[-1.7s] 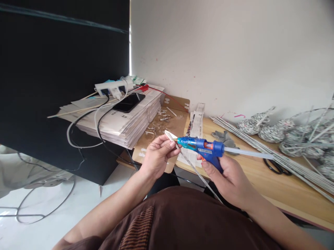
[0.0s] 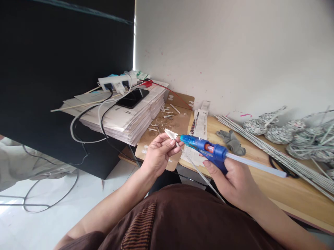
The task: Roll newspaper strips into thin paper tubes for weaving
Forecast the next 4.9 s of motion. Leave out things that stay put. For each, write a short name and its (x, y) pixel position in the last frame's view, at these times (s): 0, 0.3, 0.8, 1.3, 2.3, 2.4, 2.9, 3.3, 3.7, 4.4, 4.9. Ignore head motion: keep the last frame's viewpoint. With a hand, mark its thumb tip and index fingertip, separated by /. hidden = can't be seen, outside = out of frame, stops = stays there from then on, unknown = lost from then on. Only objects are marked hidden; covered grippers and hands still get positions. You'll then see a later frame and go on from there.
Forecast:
blue hot glue gun: (205, 148) (203, 147) (201, 128) (176, 117) (177, 121) (176, 123) stops
thin rolled newspaper tube: (202, 176) (201, 175) (191, 169) (184, 164) (186, 165) (188, 166) (196, 170) (211, 169) (222, 174) (216, 180) (215, 180)
left hand: (176, 141)/(172, 136) (175, 141)/(170, 136) (167, 140)/(162, 136) (161, 140)/(159, 138) (163, 142)/(160, 141) (164, 142)/(161, 141) (171, 140)/(169, 139) (181, 142)/(178, 136) (185, 144)/(182, 136) (185, 148)/(182, 136) (185, 148)/(182, 135)
right hand: (205, 163)/(202, 154) (203, 162)/(201, 154) (199, 141)/(195, 138) (178, 118)/(177, 128) (179, 121)/(181, 129) (178, 121)/(182, 130) (176, 154)/(179, 153) (191, 155)/(192, 156) (197, 155)/(196, 158) (195, 159)/(194, 164) (195, 158)/(192, 165)

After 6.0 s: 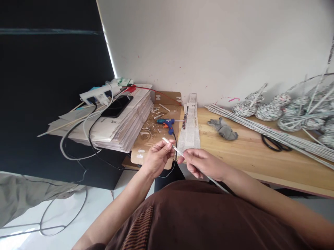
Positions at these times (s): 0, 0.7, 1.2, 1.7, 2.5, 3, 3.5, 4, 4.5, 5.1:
thin rolled newspaper tube: (204, 174) (203, 168) (204, 170) (203, 171) (196, 159) (192, 158) (188, 153) stops
left hand: (171, 144)/(173, 143) (175, 147)/(176, 146) (172, 143)/(171, 143) (173, 144)/(173, 144) (180, 148)/(180, 146) (181, 148)/(184, 151) (182, 150)/(183, 149) (177, 143)/(180, 149) (188, 151)/(188, 151) (191, 151)/(191, 152)
right hand: (183, 155)/(183, 164) (183, 156)/(187, 162) (187, 157)/(188, 168) (185, 152)/(188, 165) (186, 154)/(188, 163) (186, 159)/(190, 163) (193, 158)/(196, 164) (196, 158)/(198, 174) (198, 158)/(199, 174) (197, 160)/(199, 163)

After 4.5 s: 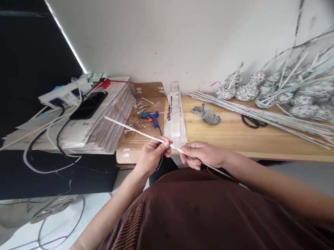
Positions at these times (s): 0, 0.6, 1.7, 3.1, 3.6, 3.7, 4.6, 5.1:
thin rolled newspaper tube: (172, 146) (173, 145) (160, 142) (161, 143) (160, 143) (161, 142) (165, 145) (170, 147)
left hand: (170, 142)/(171, 142) (173, 142)/(174, 143) (178, 145)/(176, 145) (178, 149)/(177, 147) (181, 148)/(179, 149) (181, 147)/(179, 147) (176, 149)/(176, 148) (174, 147)/(175, 147)
right hand: (180, 147)/(184, 162) (181, 149)/(184, 151) (182, 150)/(186, 156) (186, 150)/(187, 164) (182, 153)/(184, 160) (182, 153)/(184, 158) (180, 153)/(182, 162) (181, 150)/(184, 163)

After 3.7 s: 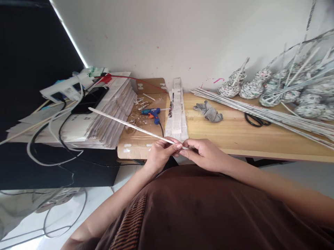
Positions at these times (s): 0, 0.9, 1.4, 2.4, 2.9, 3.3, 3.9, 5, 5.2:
thin rolled newspaper tube: (162, 138) (166, 141) (171, 144) (169, 144) (174, 146) (180, 149) (180, 148) (182, 153) (181, 149)
left hand: (182, 144)/(180, 144) (177, 146)/(177, 144) (175, 143)/(176, 143) (178, 145)/(177, 145) (177, 145)/(176, 144) (178, 146)/(178, 145) (176, 144)/(176, 145) (175, 147)/(176, 147) (172, 142)/(173, 142)
right hand: (183, 150)/(184, 155) (181, 150)/(183, 159) (182, 147)/(185, 160) (179, 151)/(181, 156) (182, 150)/(186, 161) (181, 150)/(183, 160) (180, 151)/(184, 157) (180, 148)/(184, 163) (178, 147)/(180, 157)

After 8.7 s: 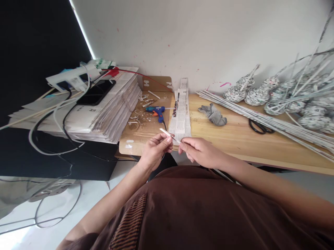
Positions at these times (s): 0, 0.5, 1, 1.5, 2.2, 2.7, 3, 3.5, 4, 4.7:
thin rolled newspaper tube: (200, 158) (202, 161) (205, 159) (203, 157) (200, 160) (202, 159) (199, 157) (198, 157) (196, 158) (192, 153)
left hand: (171, 138)/(172, 139) (170, 138)/(170, 138) (176, 143)/(176, 142) (173, 139)/(173, 139) (177, 141)/(175, 141) (178, 142)/(176, 143) (172, 138)/(171, 138) (171, 139)/(171, 139) (172, 140)/(173, 140) (179, 141)/(178, 142)
right hand: (181, 145)/(182, 154) (183, 146)/(187, 159) (178, 146)/(182, 154) (180, 147)/(184, 152) (180, 149)/(185, 156) (179, 147)/(181, 156) (183, 146)/(188, 157) (186, 148)/(190, 160) (183, 148)/(186, 161) (188, 150)/(191, 158)

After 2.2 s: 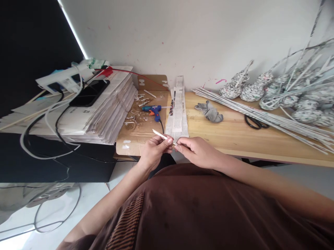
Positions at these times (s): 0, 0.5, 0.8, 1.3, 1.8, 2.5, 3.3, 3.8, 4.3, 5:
thin rolled newspaper tube: (197, 157) (199, 157) (196, 154) (195, 155) (193, 156) (189, 151) (197, 142) (198, 141) (205, 132) (253, 112)
left hand: (173, 140)/(172, 140) (175, 141)/(173, 141) (169, 137)/(168, 137) (168, 138)/(168, 138) (169, 139)/(170, 138) (176, 140)/(176, 141) (165, 131)/(164, 130) (154, 124)/(156, 126) (155, 126)/(158, 125) (147, 127)/(151, 136)
right hand: (177, 147)/(182, 154) (176, 145)/(179, 154) (180, 144)/(185, 155) (183, 146)/(187, 158) (180, 146)/(184, 159) (185, 148)/(188, 156) (209, 148)/(211, 155) (216, 147)/(216, 153) (231, 142)/(225, 143) (241, 107)/(240, 105)

